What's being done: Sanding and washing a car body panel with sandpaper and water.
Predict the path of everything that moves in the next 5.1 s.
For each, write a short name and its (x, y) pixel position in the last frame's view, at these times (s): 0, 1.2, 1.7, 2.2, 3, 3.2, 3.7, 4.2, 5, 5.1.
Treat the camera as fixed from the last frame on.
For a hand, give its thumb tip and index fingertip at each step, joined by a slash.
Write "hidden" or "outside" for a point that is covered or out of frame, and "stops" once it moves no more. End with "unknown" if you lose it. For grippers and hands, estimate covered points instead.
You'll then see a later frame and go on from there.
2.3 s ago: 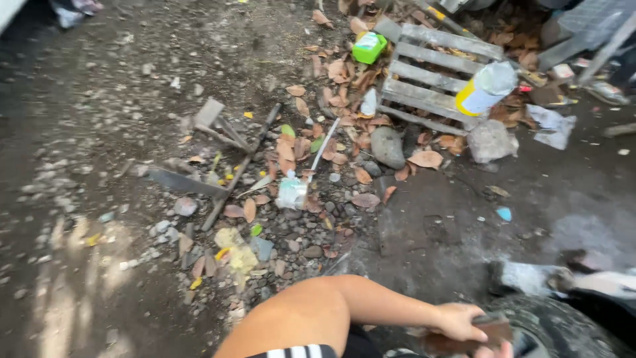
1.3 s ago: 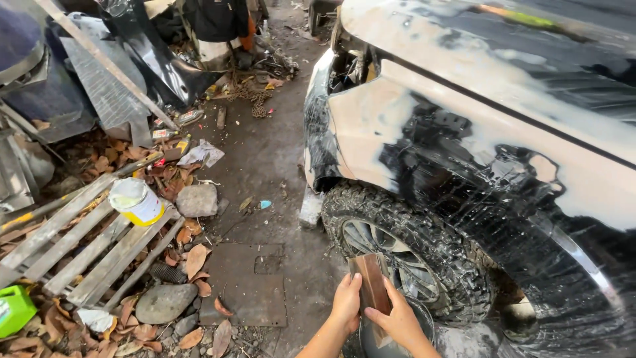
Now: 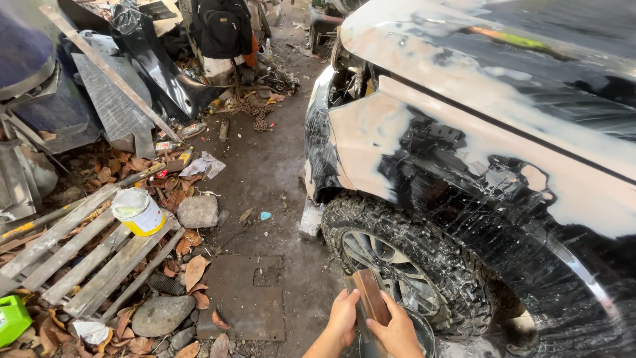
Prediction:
brown wooden sanding block: (372, 300) (374, 299) (385, 299) (384, 301) (383, 303) (392, 291) (409, 305) (498, 228) hidden hidden
flat tan sanding pad: hidden hidden (372, 292) (369, 293) (356, 298) (360, 293) (369, 286) (362, 284) (399, 259) (404, 260)
left hand: (355, 290)/(362, 287) (368, 301)/(366, 293) (359, 276)/(338, 202) (355, 304)/(346, 276) (358, 283)/(364, 283) (361, 283)/(367, 282) (363, 283)/(365, 283) (357, 279)/(356, 280) (389, 267)/(391, 252) (395, 277)/(398, 254)
right hand: (369, 324)/(385, 293) (373, 320)/(386, 291) (383, 307)/(390, 284) (382, 305)/(391, 285) (387, 312)/(397, 288) (389, 315)/(403, 287) (406, 327)/(419, 304) (499, 248)/(521, 230) (419, 250)/(424, 244) (400, 269)/(405, 262)

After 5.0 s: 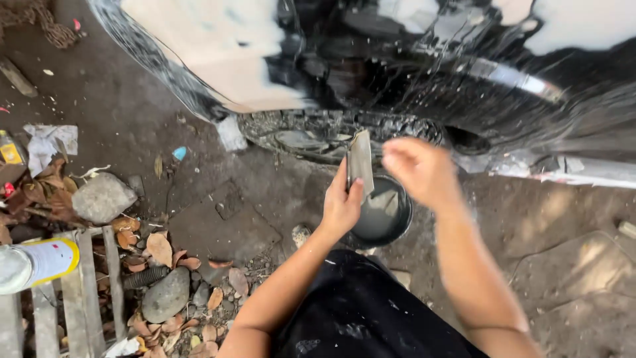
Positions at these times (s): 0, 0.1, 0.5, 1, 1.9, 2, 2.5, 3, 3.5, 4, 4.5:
flat tan sanding pad: (361, 165) (370, 170) (396, 191) (387, 206) (441, 202) (443, 198) (407, 217) (373, 231) (363, 226) (320, 240) (256, 283)
dark folded sandpaper sheet: hidden hidden (406, 192) (416, 210) (448, 205) (448, 201) (436, 225) (410, 207) hidden hidden hidden
left hand: (357, 184)/(346, 162) (372, 195)/(358, 165) (401, 218)/(388, 181) (384, 210)/(387, 204) (436, 228)/(429, 207) (436, 229)/(429, 207) (402, 225)/(404, 214) (368, 242)/(363, 242) (358, 234)/(353, 234) (322, 251)/(315, 252) (256, 292)/(253, 292)
right hand: (386, 161)/(386, 147) (374, 189)/(374, 174) (408, 197)/(401, 192) (426, 204)/(418, 200) (444, 213)/(433, 208) (443, 220)/(435, 211) (443, 217)/(435, 214) (415, 196)/(407, 192) (382, 186)/(374, 185) (343, 199)/(343, 194) (377, 197)/(378, 195)

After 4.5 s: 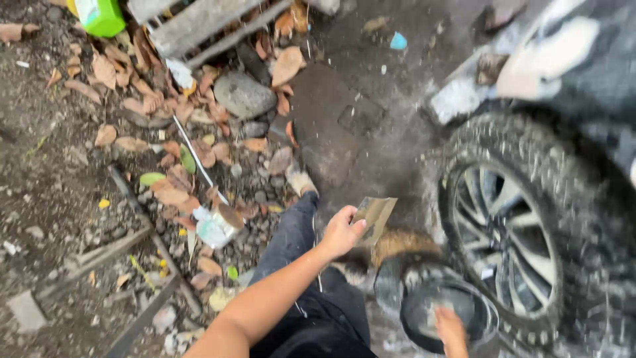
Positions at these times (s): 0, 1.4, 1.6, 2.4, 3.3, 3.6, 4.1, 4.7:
flat tan sanding pad: (372, 220) (251, 74) (250, 68) (269, 61) (230, 20) (250, 29) (256, 95) (302, 101)
worn gray sandpaper sheet: hidden (257, 2) (277, 11) (258, 31) (265, 3) (268, 50) (231, 73) (288, 76)
small gray sandpaper piece: hidden hidden hidden outside outside outside outside (418, 67)
left hand: (364, 222)/(360, 218) (251, 80)/(250, 84) (243, 75)/(231, 75) (234, 53)/(244, 51) (225, 17)/(227, 18) (248, 48)/(253, 49) (213, 80)/(227, 87) (280, 64)/(291, 72)
right hand: (436, 305)/(434, 303) outside outside (270, 2)/(264, 9) (271, 10)/outside (278, 48)/(276, 41) (291, 7)/(294, 17) (416, 120)/(422, 117)

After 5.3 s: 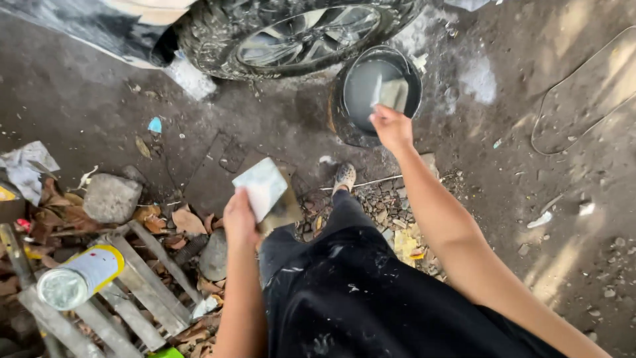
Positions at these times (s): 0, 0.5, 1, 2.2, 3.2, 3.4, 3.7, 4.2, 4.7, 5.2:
flat tan sanding pad: (281, 205) (369, 106) (388, 98) hidden outside outside hidden hidden hidden hidden
worn gray sandpaper sheet: (260, 188) (407, 102) (412, 104) (411, 109) outside outside outside outside outside outside
left hand: (241, 193)/(253, 192) (366, 107)/(364, 107) (363, 102)/(374, 106) (391, 105)/(390, 107) outside outside outside outside outside outside
right hand: (375, 116)/(377, 109) (414, 115)/(414, 102) (423, 108)/(426, 94) (416, 115)/(414, 99) outside outside outside outside outside outside

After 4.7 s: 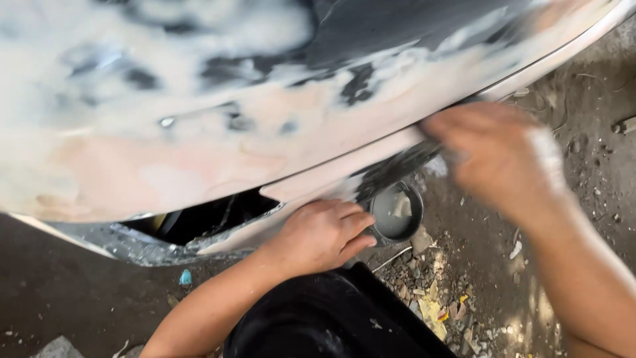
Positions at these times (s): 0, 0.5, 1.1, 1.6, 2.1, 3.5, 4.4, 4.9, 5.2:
worn gray sandpaper sheet: (452, 121) (352, 172) (296, 180) (454, 125) (334, 188) (435, 126) (453, 134) (516, 100) (446, 130)
left hand: (374, 241)/(370, 220) (355, 251)/(352, 234) (353, 245)/(355, 224) (360, 262)/(361, 239) (363, 267)/(358, 247) (390, 248)/(395, 224) (430, 208)/(427, 194) (426, 224)/(419, 211) (426, 221)/(417, 210)
right hand: (445, 141)/(422, 125) (365, 196)/(341, 172) (311, 213)/(291, 172) (422, 150)/(412, 141) (357, 190)/(356, 172) (476, 128)/(448, 115) (491, 136)/(467, 123) (520, 121)/(487, 110) (457, 159)/(439, 144)

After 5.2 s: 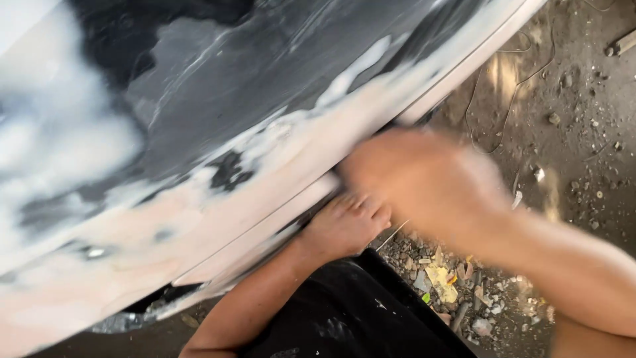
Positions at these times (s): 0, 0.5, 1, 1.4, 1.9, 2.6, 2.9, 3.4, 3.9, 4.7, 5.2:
worn gray sandpaper sheet: (378, 144) (398, 140) (341, 175) (352, 155) (508, 25) (440, 84) (457, 83) (513, 16) outside (509, 19) (486, 42)
left hand: (388, 227)/(378, 216) (384, 237)/(375, 222) (383, 229)/(374, 218) (385, 201)/(389, 191) (410, 194)/(406, 179) (430, 170)/(429, 154) (431, 171)/(429, 155) (428, 163)/(426, 147) (438, 144)/(437, 134) (438, 140)/(432, 130) (433, 147)/(428, 132)
right hand: (393, 175)/(374, 160) (382, 192)/(363, 176) (369, 172)/(357, 161) (386, 145)/(382, 130) (505, 55)/(466, 53) (483, 82)/(453, 85) (477, 76)/(476, 70) (502, 43)/(495, 28) (526, 7)/(510, 10) (528, 39)/(519, 34) (497, 52)/(474, 47)

